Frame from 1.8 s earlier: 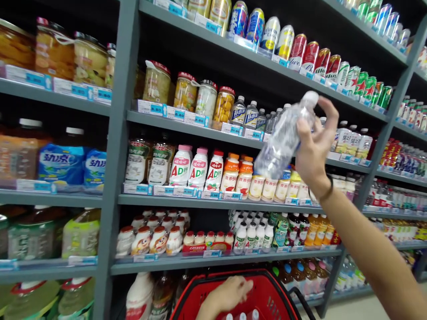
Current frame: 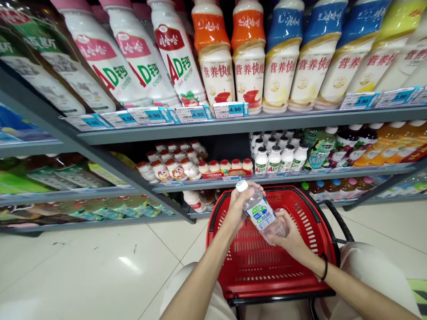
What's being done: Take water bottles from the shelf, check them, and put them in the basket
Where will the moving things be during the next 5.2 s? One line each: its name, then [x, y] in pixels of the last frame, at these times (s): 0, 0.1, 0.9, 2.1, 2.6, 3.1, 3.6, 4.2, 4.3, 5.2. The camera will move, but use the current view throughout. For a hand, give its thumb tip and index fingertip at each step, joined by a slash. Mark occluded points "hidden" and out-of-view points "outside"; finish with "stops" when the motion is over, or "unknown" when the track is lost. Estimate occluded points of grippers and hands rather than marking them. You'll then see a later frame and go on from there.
left hand: [256, 191]/[257, 188] [255, 190]/[257, 188] [249, 181]/[254, 180] [252, 183]/[254, 186] [246, 182]/[253, 181] [244, 183]/[249, 186] [244, 184]/[249, 186] [248, 184]/[252, 182] [249, 184]/[253, 183] [251, 182]/[258, 182]
right hand: [266, 238]/[275, 220] [266, 237]/[275, 220] [279, 228]/[266, 234] [285, 215]/[283, 260] [285, 225]/[271, 234] [275, 233]/[279, 210] [276, 231]/[284, 210] [275, 229]/[278, 216] [277, 231]/[278, 221] [288, 209]/[278, 235]

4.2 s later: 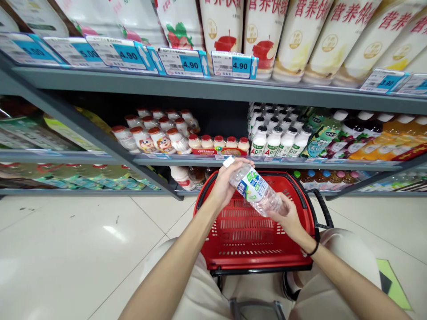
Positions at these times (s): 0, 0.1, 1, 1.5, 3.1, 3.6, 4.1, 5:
clear water bottle with blue and green label: [256, 189] [255, 191] [259, 192] [251, 194] [251, 197] [250, 204] stops
left hand: [243, 163]/[247, 162] [244, 163]/[248, 163] [247, 162]/[255, 163] [241, 158]/[248, 162] [250, 195]/[248, 198] [249, 210]/[247, 209] [240, 207]/[239, 200] [243, 211]/[243, 201]
right hand: [266, 212]/[269, 200] [267, 214]/[268, 205] [281, 194]/[268, 218] [276, 200]/[255, 216] unknown

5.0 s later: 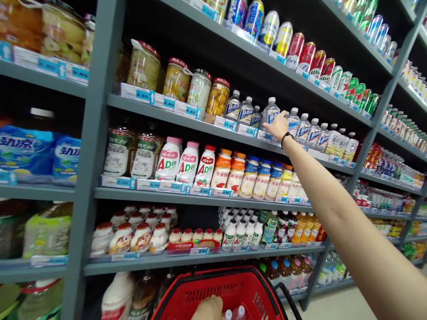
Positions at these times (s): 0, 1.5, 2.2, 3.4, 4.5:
clear water bottle with blue and pink label: [270, 117] [232, 285] [233, 293] [243, 273] [238, 276]
left hand: outside/[217, 310] [234, 254]/[232, 250] [231, 264]/[233, 259] [231, 255]/[229, 245] [224, 250]/[229, 246]
right hand: [264, 126]/[279, 115] outside/[231, 307] outside/[240, 315] [256, 280]/[239, 304] [244, 299]/[240, 300]

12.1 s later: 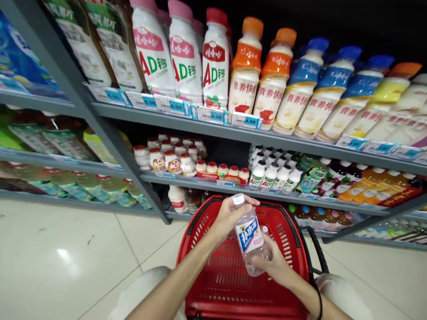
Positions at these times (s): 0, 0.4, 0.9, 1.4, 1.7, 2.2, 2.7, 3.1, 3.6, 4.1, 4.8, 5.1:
clear water bottle with blue and pink label: [250, 236] [247, 240] [247, 241] [248, 241] [246, 241] [247, 233] [247, 226] [249, 224] [255, 219] [257, 218] [249, 221] [248, 222]
left hand: [255, 207]/[253, 206] [254, 209]/[252, 213] [253, 211]/[254, 215] [254, 213]/[255, 215] [247, 205]/[248, 208] [242, 198]/[243, 200] [238, 197]/[240, 198] [240, 199]/[244, 193] [250, 199]/[250, 191] [247, 196]/[248, 195] [233, 189]/[243, 192] [234, 188]/[246, 193]
right hand: [253, 263]/[249, 232] [248, 266]/[246, 240] [246, 268]/[247, 240] [246, 269]/[245, 241] [251, 267]/[246, 244] [254, 266]/[259, 229] [259, 252]/[268, 227] [267, 241]/[258, 236] [276, 226]/[254, 244] [285, 223]/[257, 245] [265, 250]/[262, 231] [263, 252]/[272, 228]

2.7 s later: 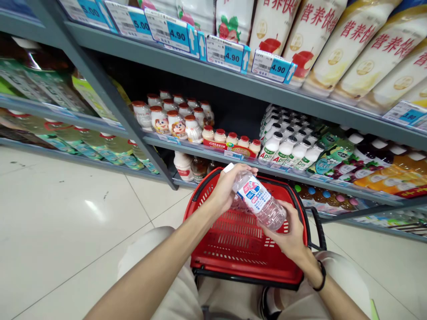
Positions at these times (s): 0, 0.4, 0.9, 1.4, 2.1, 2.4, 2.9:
clear water bottle with blue and pink label: [258, 198] [261, 196] [268, 192] [270, 191] [262, 193] [260, 194] [266, 193]
left hand: [250, 167]/[251, 169] [252, 169]/[256, 164] [263, 171]/[262, 163] [260, 167]/[259, 168] [244, 159]/[254, 164] [245, 157]/[257, 165] [275, 195]/[272, 172]
right hand: [264, 224]/[277, 203] [277, 216]/[265, 210] [287, 203]/[260, 217] [296, 201]/[264, 218] [273, 224]/[270, 205] [268, 225]/[283, 204] [267, 214]/[278, 193]

